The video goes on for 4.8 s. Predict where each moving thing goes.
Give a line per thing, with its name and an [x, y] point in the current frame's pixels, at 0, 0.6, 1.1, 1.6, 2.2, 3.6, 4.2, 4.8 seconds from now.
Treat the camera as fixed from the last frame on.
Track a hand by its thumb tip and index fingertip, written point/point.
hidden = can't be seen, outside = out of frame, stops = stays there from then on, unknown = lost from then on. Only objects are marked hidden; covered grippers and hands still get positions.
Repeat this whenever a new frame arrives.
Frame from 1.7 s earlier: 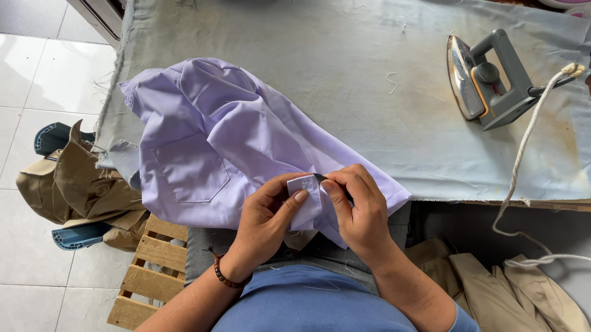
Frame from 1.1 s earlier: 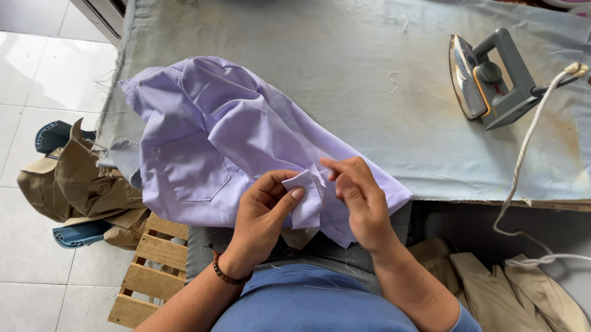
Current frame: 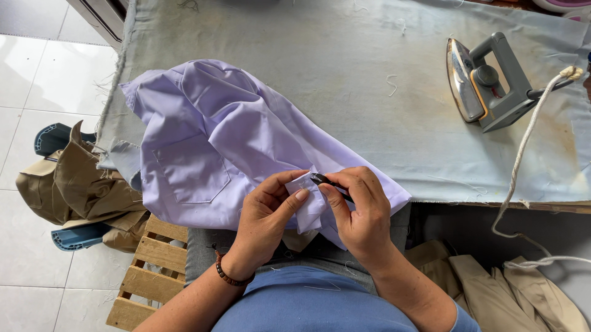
small black thread snips: [331, 184] [331, 186] [330, 191] [333, 190] [333, 193] [410, 147] [374, 175] [343, 201]
left hand: [306, 190]/[306, 171] [307, 193]/[306, 174] [297, 192]/[310, 193] [295, 192]/[310, 192] [296, 182]/[303, 176] [297, 183]/[299, 172] [297, 184]/[301, 186] [300, 185]/[308, 179]
right hand: [324, 182]/[327, 178] [325, 181]/[327, 181] [324, 189]/[321, 185] [326, 185]/[323, 187] [302, 195]/[309, 170] [383, 131]/[402, 112] [333, 180]/[349, 157] [339, 205]/[343, 188]

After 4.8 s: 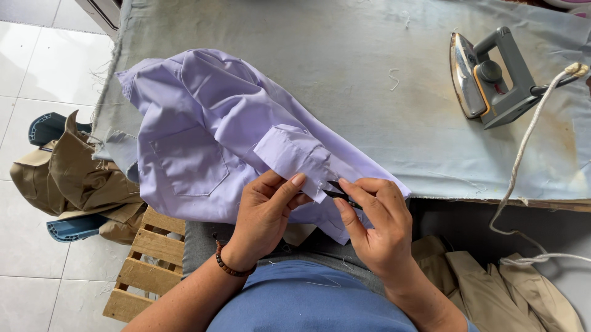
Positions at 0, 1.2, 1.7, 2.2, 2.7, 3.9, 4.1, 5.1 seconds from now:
small black thread snips: [344, 195] [356, 195] [351, 178] [351, 177] [347, 177] [348, 179] [344, 177] [374, 156]
left hand: [300, 179]/[309, 173] [318, 193]/[323, 179] [311, 174]/[320, 167] [301, 167]/[306, 160] [310, 171]/[310, 161] [313, 179]/[312, 168] [316, 182]/[317, 170] [288, 168]/[290, 165]
right hand: [340, 199]/[344, 182] [321, 193]/[326, 189] [314, 175]/[326, 163] [337, 175]/[340, 157] [336, 174]/[341, 166] [333, 171]/[334, 170] [328, 173]/[331, 169] [384, 148]/[365, 134]

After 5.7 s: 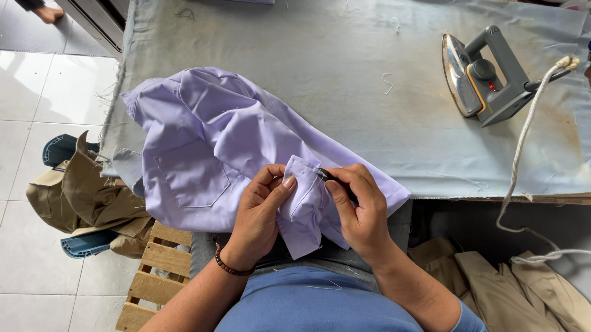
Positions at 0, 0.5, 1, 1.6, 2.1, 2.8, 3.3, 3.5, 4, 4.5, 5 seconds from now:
small black thread snips: [336, 182] [340, 189] [336, 188] [332, 186] [348, 181] [347, 190] [455, 147] [424, 159] [338, 192] stops
left hand: [291, 178]/[292, 174] [299, 186]/[292, 179] [302, 189]/[293, 180] [314, 193]/[311, 176] [312, 195]/[314, 184] [299, 180]/[300, 172] [281, 166]/[283, 162] [297, 176]/[294, 167] [310, 189]/[306, 187] [305, 188]/[303, 191] [289, 173]/[280, 151]
right hand: [333, 178]/[326, 169] [313, 197]/[325, 174] [338, 179]/[330, 161] [327, 184]/[329, 179] [325, 174]/[326, 182] [314, 186]/[319, 182] [430, 138]/[428, 141] [385, 155]/[378, 141] [323, 186]/[318, 179] [322, 185]/[318, 184] [317, 182]/[314, 174]

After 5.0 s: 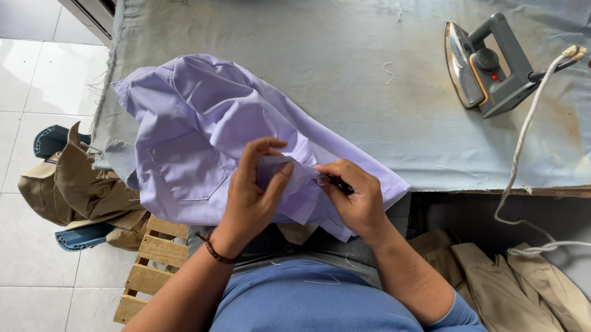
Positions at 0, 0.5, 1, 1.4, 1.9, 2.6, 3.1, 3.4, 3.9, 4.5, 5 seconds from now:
small black thread snips: [340, 184] [350, 149] [340, 161] [329, 172] [328, 172] [327, 172] [328, 166] [384, 138] [425, 140] [360, 161] [420, 135]
left hand: [288, 167]/[279, 144] [308, 149]/[304, 156] [305, 146]/[298, 142] [309, 150]/[303, 148] [310, 146]/[305, 146] [309, 148]/[304, 148] [309, 145]/[304, 143] [299, 136]/[297, 136] [295, 129]/[293, 131] [318, 175]/[303, 167] [297, 157]/[298, 150]
right hand: [316, 176]/[314, 168] [331, 150]/[329, 152] [352, 151]/[340, 136] [318, 170]/[324, 163] [318, 167]/[324, 164] [316, 169]/[322, 167] [306, 162]/[312, 157] [368, 130]/[363, 132] [395, 129]/[396, 137] [323, 158]/[331, 161] [394, 115]/[389, 128]

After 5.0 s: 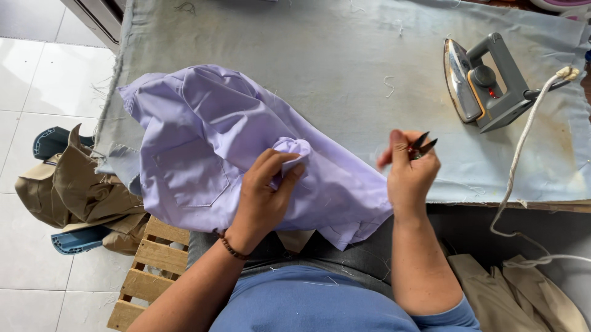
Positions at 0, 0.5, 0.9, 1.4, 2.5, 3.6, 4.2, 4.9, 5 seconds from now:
lavender shirt with pocket: [247, 152] [240, 153] [236, 153] [230, 164] outside [25, 285] [55, 258] [325, 176] [326, 175]
small black thread snips: [420, 148] [332, 142] [360, 139] [276, 161] hidden [90, 257] [139, 176] outside [431, 10]
left hand: [301, 165]/[302, 159] [269, 156]/[283, 151] [267, 150]/[268, 136] [190, 110]/[185, 113] outside outside outside [322, 197]/[317, 151] [325, 205]/[318, 157]
right hand: [395, 128]/[390, 140] [297, 136]/[295, 141] [334, 136]/[338, 144] [264, 166]/[265, 162] outside [104, 266]/[110, 258] [139, 215]/[141, 214] [406, 5]/[409, 6] [423, 10]/[420, 5]

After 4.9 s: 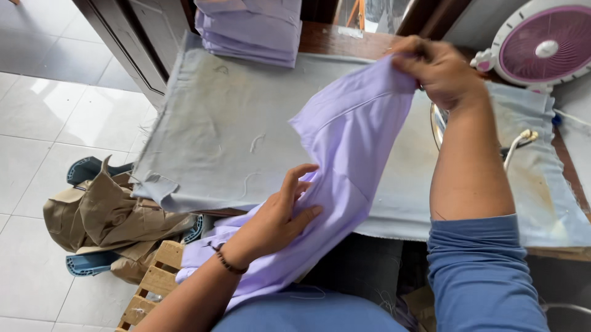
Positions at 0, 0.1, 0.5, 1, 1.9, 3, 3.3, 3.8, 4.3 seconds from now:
lavender shirt with pocket: [323, 194] [324, 193] [312, 192] [309, 189] [316, 185] [327, 183] [326, 185] [306, 189] [302, 196]
small black thread snips: [417, 53] [419, 62] hidden hidden [401, 134] [363, 193] [358, 179] [351, 157] [332, 143]
left hand: [319, 210]/[317, 170] [322, 220]/[318, 177] [331, 225]/[329, 197] [331, 140]/[319, 120] [327, 148]/[317, 128] [354, 118]/[348, 120] [349, 108]/[347, 115] [308, 124]/[304, 126] [309, 138]/[305, 139]
right hand: [396, 58]/[398, 59] [411, 62]/[409, 58] [341, 137]/[350, 121] [335, 124]/[340, 115] [377, 134]/[378, 140] [344, 188]/[343, 174] [385, 145]/[385, 134] [331, 153]/[337, 149] [327, 148]/[329, 140]

